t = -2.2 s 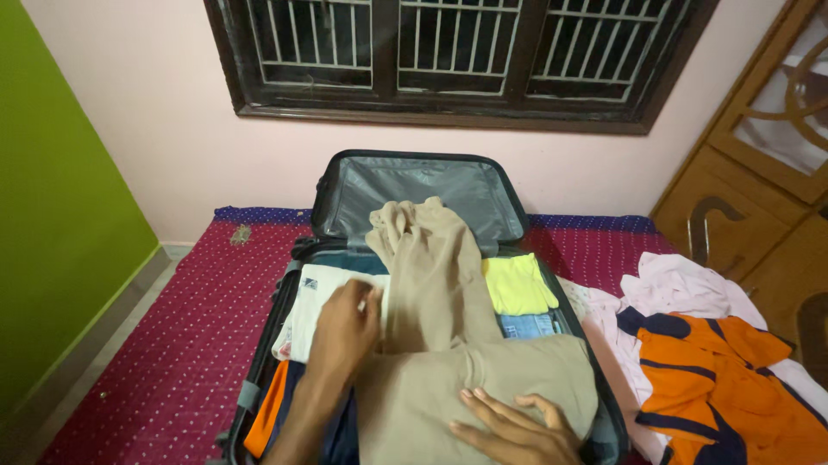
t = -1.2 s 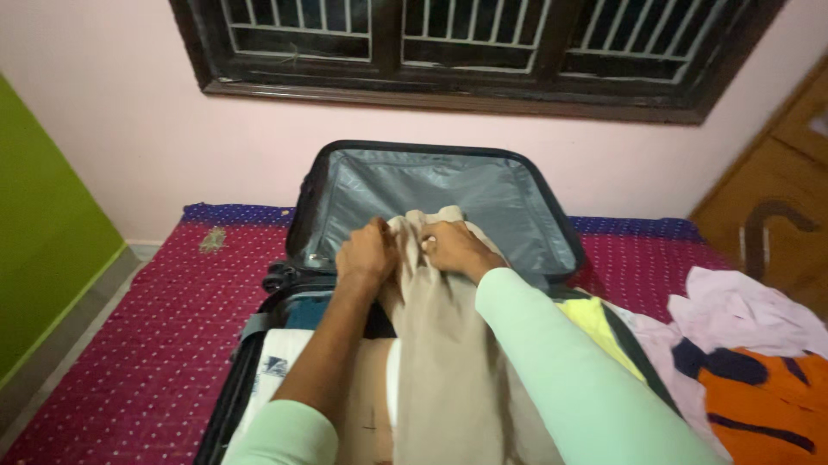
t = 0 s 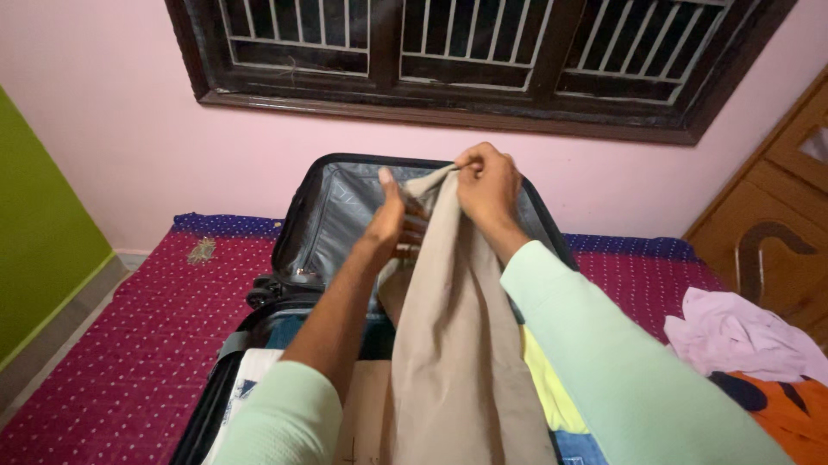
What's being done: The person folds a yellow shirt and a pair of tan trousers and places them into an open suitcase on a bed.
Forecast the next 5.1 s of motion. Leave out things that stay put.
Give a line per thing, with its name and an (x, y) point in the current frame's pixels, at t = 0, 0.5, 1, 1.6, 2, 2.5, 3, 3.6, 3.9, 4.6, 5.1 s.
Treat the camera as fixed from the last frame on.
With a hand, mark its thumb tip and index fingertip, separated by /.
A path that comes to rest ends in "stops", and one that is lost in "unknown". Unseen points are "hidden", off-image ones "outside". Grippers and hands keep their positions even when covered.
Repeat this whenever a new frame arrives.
tan trousers: (459, 342) (449, 381) outside outside outside outside outside outside outside outside outside
left hand: (387, 178)/(422, 212) (381, 234)/(367, 233) (389, 443)/(401, 410) outside outside outside outside outside outside outside outside
right hand: (468, 170)/(463, 166) (436, 268)/(422, 254) outside/(474, 424) outside outside unknown

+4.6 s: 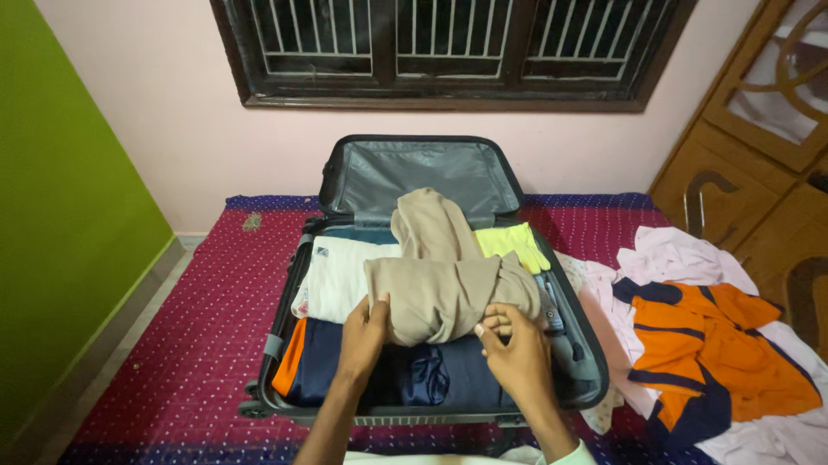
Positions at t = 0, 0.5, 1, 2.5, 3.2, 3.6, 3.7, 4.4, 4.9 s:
tan trousers: (442, 284) (445, 275) (455, 267) (521, 232) (567, 191) (578, 177) (580, 170) (599, 105) (459, 267)
left hand: (384, 295)/(394, 308) (379, 281)/(384, 299) (393, 247)/(398, 258) (465, 228)/(469, 199) (434, 221)/(435, 206) (452, 215)/(466, 199) (465, 232)/(475, 207) (447, 147)/(451, 136) (403, 248)/(409, 213)
right hand: (480, 326)/(486, 314) (488, 322)/(491, 318) (533, 286)/(536, 285) (511, 211)/(542, 151) (606, 154)/(594, 83) (603, 124)/(610, 56) (604, 124)/(613, 58) (650, 82)/(642, 16) (525, 298)/(486, 243)

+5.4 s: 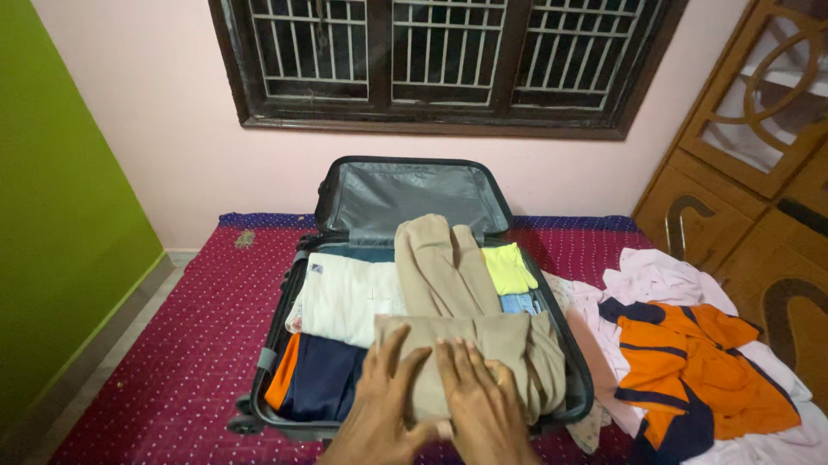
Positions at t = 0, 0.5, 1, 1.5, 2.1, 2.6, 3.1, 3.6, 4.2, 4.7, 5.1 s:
tan trousers: (459, 325) (456, 309) (472, 322) (470, 331) (484, 306) (463, 286) (460, 298) (481, 277) (478, 295) (477, 295) (485, 295)
left hand: (440, 425)/(420, 344) (419, 367)/(422, 315) (440, 401)/(417, 328) (392, 363)/(413, 325) (440, 285)/(404, 254) (430, 281)/(417, 273) (429, 280)/(414, 296) (445, 267)/(423, 233) (425, 249)/(415, 267) (431, 261)/(419, 267) (447, 253)/(435, 263)
right hand: (458, 400)/(442, 340) (502, 377)/(489, 315) (540, 375)/(538, 325) (550, 400)/(524, 330) (504, 270)/(506, 252) (467, 318)/(467, 278) (496, 337)/(475, 285) (494, 266)/(483, 247) (509, 253)/(521, 240) (513, 279)/(526, 291) (524, 263)/(531, 271)

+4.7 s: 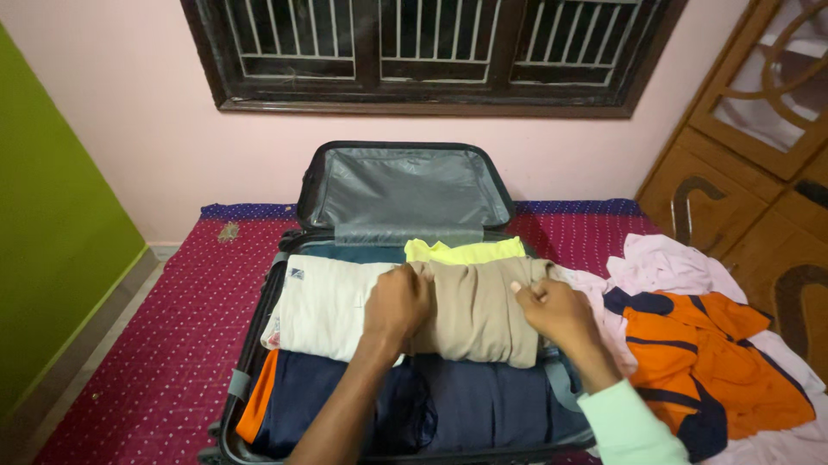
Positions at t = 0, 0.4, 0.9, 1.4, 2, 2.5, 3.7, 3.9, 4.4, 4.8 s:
tan trousers: (479, 310) (488, 309) (484, 308) (480, 308) (474, 298) (473, 291) (459, 300) stops
left hand: (424, 272)/(410, 278) (443, 261)/(429, 271) (430, 273)/(413, 270) (475, 356)/(458, 277) (472, 331)/(450, 276) (448, 332)/(451, 278) (444, 296)/(419, 253) (444, 297)/(419, 255) (438, 291)/(410, 250) (457, 292)/(437, 261)
right hand: (520, 289)/(534, 302) (533, 272)/(541, 280) (539, 291)/(548, 289) (508, 308)/(528, 268) (495, 302)/(525, 254) (510, 338)/(510, 264) (485, 294)/(497, 263) (482, 298)/(494, 267) (479, 296)/(494, 257) (466, 291)/(477, 257)

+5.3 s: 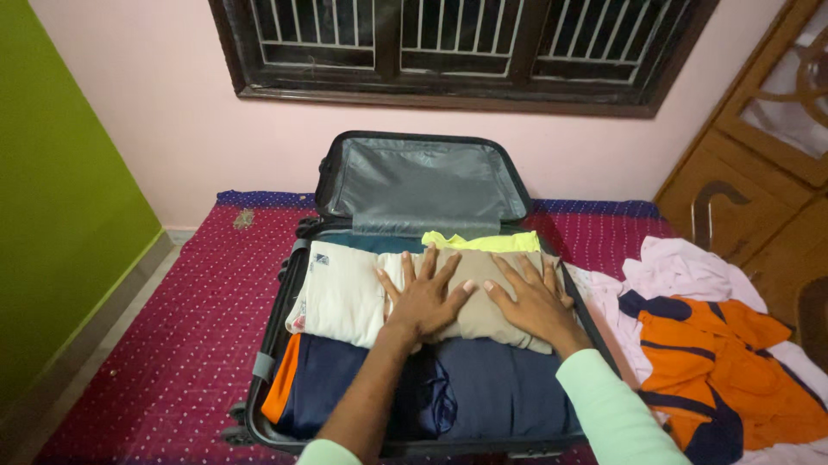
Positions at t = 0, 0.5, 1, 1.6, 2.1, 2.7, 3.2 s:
open black suitcase: (424, 291) (424, 291) (424, 291) (421, 290) (422, 289) (411, 277) (409, 287)
left hand: (468, 289)/(453, 259) (402, 295)/(378, 257) (292, 258)/(280, 243) (296, 274)/(294, 269) (293, 281)/(287, 282) (305, 312)/(295, 317) (339, 343)/(310, 346)
right hand: (487, 290)/(496, 258) (488, 292)/(497, 259) (418, 461)/(414, 390) (438, 457)/(418, 436) (486, 448)/(452, 434) (560, 398)/(508, 398) (602, 368)/(547, 371)

